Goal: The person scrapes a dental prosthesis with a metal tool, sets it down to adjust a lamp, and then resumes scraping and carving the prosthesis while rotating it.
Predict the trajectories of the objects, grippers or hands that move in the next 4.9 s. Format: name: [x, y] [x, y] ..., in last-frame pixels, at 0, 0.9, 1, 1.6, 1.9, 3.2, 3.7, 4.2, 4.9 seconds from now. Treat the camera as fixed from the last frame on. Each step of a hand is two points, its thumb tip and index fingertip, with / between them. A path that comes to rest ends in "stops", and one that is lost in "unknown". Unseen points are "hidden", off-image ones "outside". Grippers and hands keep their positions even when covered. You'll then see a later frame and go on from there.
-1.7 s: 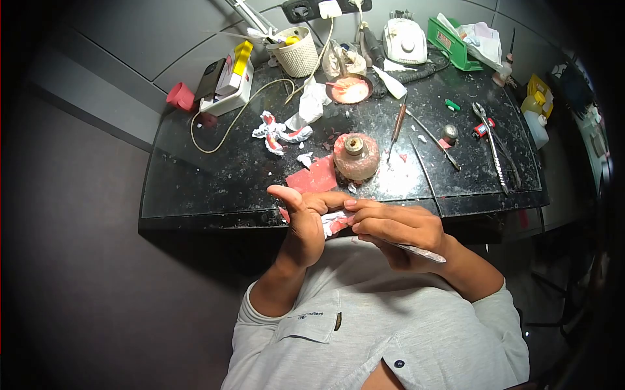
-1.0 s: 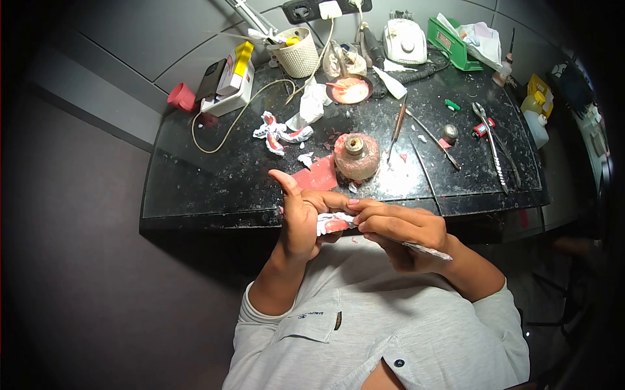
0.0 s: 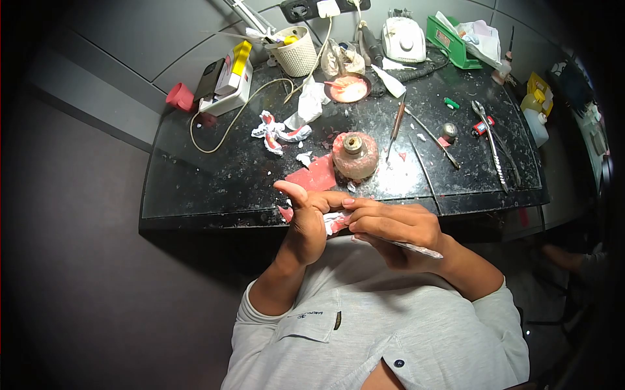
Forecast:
white dental cast with pink wax prosthesis: [336, 222] [332, 223] [333, 222] [332, 207] [335, 202] stops
flat-handled metal scalpel: [394, 243] [400, 242] [398, 244] [431, 198] [397, 229] [392, 236] [394, 238] [393, 235] [398, 228]
left hand: [276, 183]/[361, 200] [275, 163]/[358, 214] [279, 162]/[360, 214] [269, 224]/[352, 185] [270, 234]/[352, 178] [299, 240]/[344, 173] [257, 204]/[349, 176] [261, 203]/[349, 174] [270, 220]/[349, 178]
right hand: [361, 232]/[357, 226] [368, 228]/[360, 223] [370, 226]/[361, 220] [391, 184]/[390, 176] [363, 214]/[359, 202] [359, 222]/[352, 215] [360, 217]/[353, 210] [361, 217]/[353, 209] [358, 221]/[353, 213]

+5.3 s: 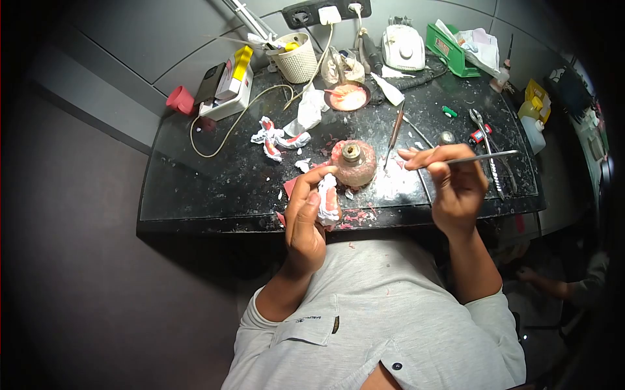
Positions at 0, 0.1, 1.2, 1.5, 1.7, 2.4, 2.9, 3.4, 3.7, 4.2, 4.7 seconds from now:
white dental cast with pink wax prosthesis: [329, 200] [339, 199] [334, 228] [332, 226] [330, 224] [352, 200] [349, 204] [324, 206] [325, 202] [317, 189] [311, 180]
flat-handled metal scalpel: [461, 160] [468, 152] [403, 242] [404, 245] [400, 254] [431, 211] [419, 236] [421, 161] [425, 151] stops
left hand: [305, 190]/[332, 167] [323, 190]/[332, 164] [329, 208]/[355, 206] [326, 206]/[354, 203] [321, 202]/[352, 204] [346, 202]/[338, 173] [344, 211]/[333, 187] [318, 203]/[315, 159] [320, 197]/[322, 157] [306, 187]/[301, 150] [299, 181]/[293, 145]
right hand: [429, 164]/[425, 160] [448, 156]/[440, 151] [368, 231]/[360, 224] [368, 230]/[361, 223] [367, 230]/[359, 224] [397, 194]/[394, 183] [384, 214]/[377, 191] [431, 177]/[441, 159] [384, 386]/[341, 388] [436, 376]/[383, 383] [428, 368]/[377, 383]

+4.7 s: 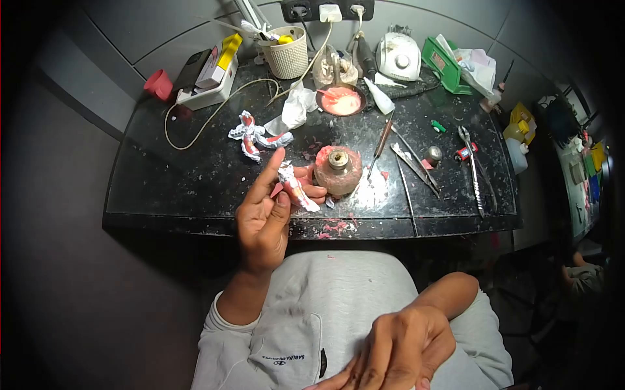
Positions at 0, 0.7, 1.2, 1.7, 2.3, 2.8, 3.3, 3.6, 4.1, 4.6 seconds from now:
white dental cast with pink wax prosthesis: [296, 187] [307, 188] [296, 195] [297, 206] [308, 207] [311, 215] [314, 217] [320, 219] [324, 227] [323, 229]
flat-handled metal scalpel: [412, 166] [412, 166] [412, 166] [416, 162] [416, 161] [415, 160] [465, 133] [451, 187] [407, 241] [407, 246]
left hand: [283, 188]/[279, 147] [299, 191]/[287, 148] [285, 200]/[275, 163] [291, 215]/[278, 174] [299, 210]/[288, 181] [303, 217]/[292, 184] [304, 220]/[301, 185] [316, 227]/[302, 189] [320, 237]/[300, 196] [326, 243]/[303, 201]
right hand: [422, 386]/outside outside [419, 206]/[421, 197] [430, 175]/[432, 170] [428, 172]/[432, 167] [430, 164]/[432, 163] [465, 139]/[456, 132] [446, 190]/[439, 184] [381, 245]/[380, 222] [368, 243]/[362, 231]

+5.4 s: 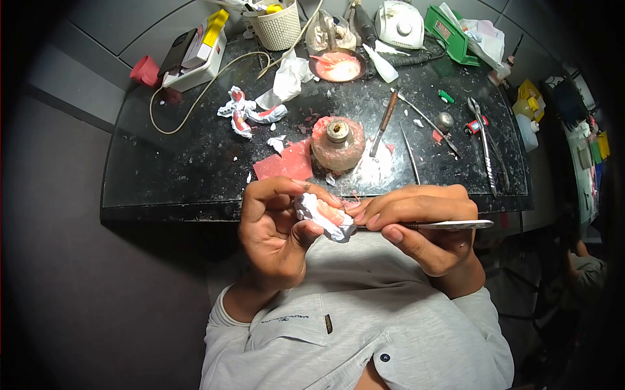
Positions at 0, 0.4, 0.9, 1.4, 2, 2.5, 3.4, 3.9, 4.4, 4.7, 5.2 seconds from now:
white dental cast with pink wax prosthesis: [326, 216] [327, 219] [316, 203] [313, 205] [302, 211] [304, 210] [312, 211] [313, 198] [321, 209] [324, 218] [320, 225]
flat-handled metal scalpel: [425, 225] [425, 227] [407, 213] [468, 180] [384, 241] [377, 248] [389, 231] [424, 204] [464, 201] [404, 258] [395, 274]
left hand: [323, 227]/[295, 175] [315, 221]/[299, 171] [307, 211]/[276, 173] [292, 181]/[308, 154] [290, 191]/[307, 159] [289, 186]/[290, 165] [300, 197]/[301, 179] [304, 188]/[293, 158] [327, 223]/[311, 194] [331, 222]/[300, 204] [330, 223]/[305, 228]
right hand: [384, 226]/[372, 219] [385, 227]/[375, 224] [384, 212]/[370, 210] [477, 188]/[446, 176] [345, 228]/[342, 212] [333, 238]/[325, 229] [343, 222]/[336, 212] [385, 211]/[382, 197] [437, 216]/[429, 195] [361, 234]/[362, 215] [349, 243]/[349, 227]

